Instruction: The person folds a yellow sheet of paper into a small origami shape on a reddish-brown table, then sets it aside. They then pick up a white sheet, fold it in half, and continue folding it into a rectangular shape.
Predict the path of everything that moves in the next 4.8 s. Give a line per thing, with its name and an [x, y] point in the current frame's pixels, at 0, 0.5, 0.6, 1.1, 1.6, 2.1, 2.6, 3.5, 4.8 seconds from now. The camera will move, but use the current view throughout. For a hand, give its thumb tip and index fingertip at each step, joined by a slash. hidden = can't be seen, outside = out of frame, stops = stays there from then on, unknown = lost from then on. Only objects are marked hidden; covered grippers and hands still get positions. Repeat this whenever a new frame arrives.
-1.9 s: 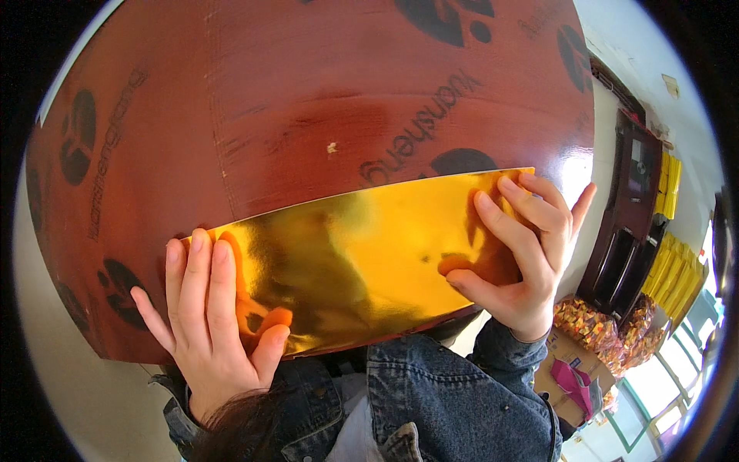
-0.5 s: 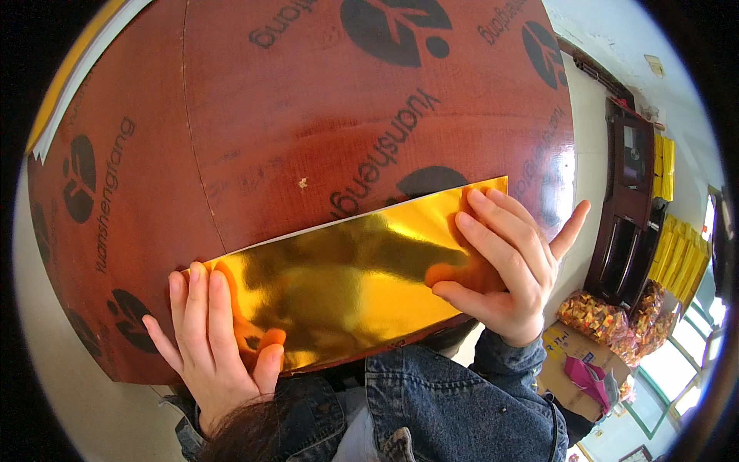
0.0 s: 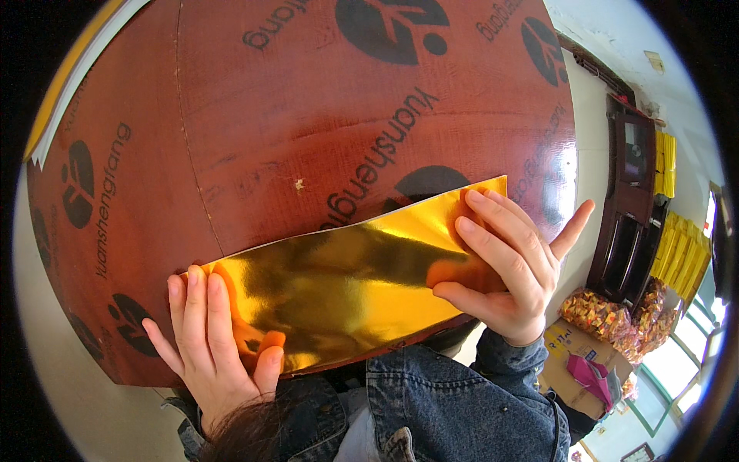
shiny gold paper sheet: [356, 281] [358, 276] [359, 277] [358, 278] [357, 278] [358, 273] [351, 278] [349, 276] [331, 267]
right hand: [435, 273]/[457, 219] [434, 271]/[460, 204] [435, 270]/[461, 206] [435, 272]/[457, 214] [437, 274]/[449, 217] [444, 256]/[459, 197] [438, 262]/[447, 206] [440, 261]/[454, 202] [381, 275]/[462, 178]

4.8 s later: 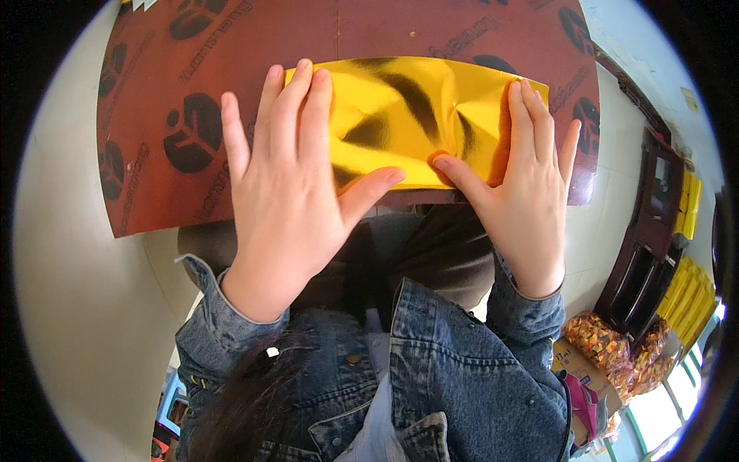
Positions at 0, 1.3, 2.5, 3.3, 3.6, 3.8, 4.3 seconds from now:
shiny gold paper sheet: [410, 122] [423, 119] [449, 130] [422, 130] [398, 104] [373, 91] [378, 106]
left hand: [384, 166]/[322, 72] [399, 160]/[314, 72] [398, 149]/[321, 63] [286, 162]/[206, 86] [248, 167]/[160, 129] [318, 203]/[252, 176] [465, 195]/[490, 139]
right hand: [444, 154]/[517, 83] [473, 154]/[522, 95] [457, 160]/[515, 99] [485, 163]/[528, 116] [472, 142]/[497, 92] [468, 123]/[476, 72] [490, 109]/[512, 59]

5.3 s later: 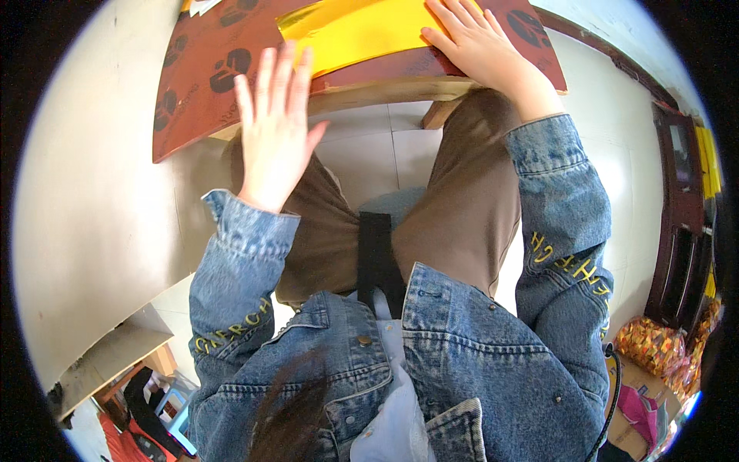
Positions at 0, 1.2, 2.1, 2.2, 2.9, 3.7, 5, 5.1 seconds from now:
shiny gold paper sheet: [375, 25] [406, 20] [409, 21] [407, 21] [414, 14] [416, 15] [428, 12] [427, 11]
left hand: [322, 120]/[307, 50] [367, 66]/[364, 53] [321, 67]/[331, 44] [322, 67]/[331, 44] [329, 42]/[324, 37] [336, 35]/[327, 29] [339, 36]/[335, 21] [337, 32]/[334, 8]
right hand: [438, 46]/[428, 24] [389, 74]/[382, 48] [412, 73]/[393, 50] [411, 73]/[392, 50] [407, 42]/[411, 38] [410, 29]/[399, 13] [417, 28]/[410, 18] [417, 29]/[411, 19]

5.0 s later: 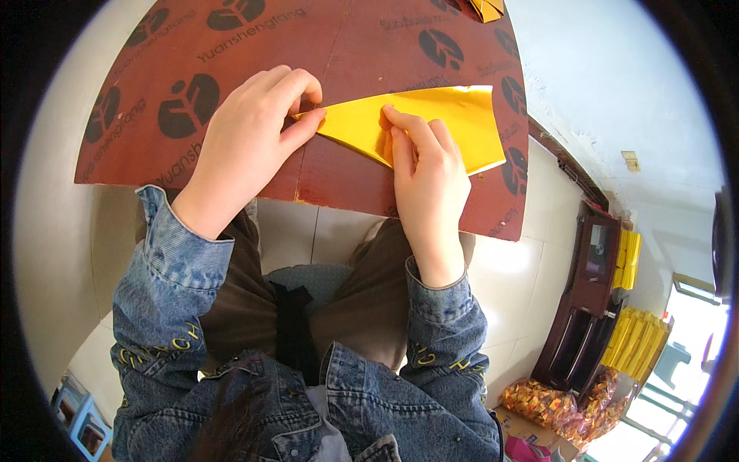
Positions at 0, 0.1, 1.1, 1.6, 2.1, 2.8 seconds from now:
shiny gold paper sheet: [416, 122] [415, 122] [409, 121] [408, 120] [415, 120] [397, 101]
left hand: [311, 111]/[315, 93] [310, 107]/[323, 78] [295, 189]/[312, 119] [314, 207]/[305, 114] [330, 194]/[345, 130] [344, 201]/[343, 140]
right hand: [393, 132]/[392, 117] [393, 133]/[392, 118] [388, 121]/[387, 109] [378, 126]/[387, 105] [374, 142]/[408, 102] [422, 170]/[470, 132]

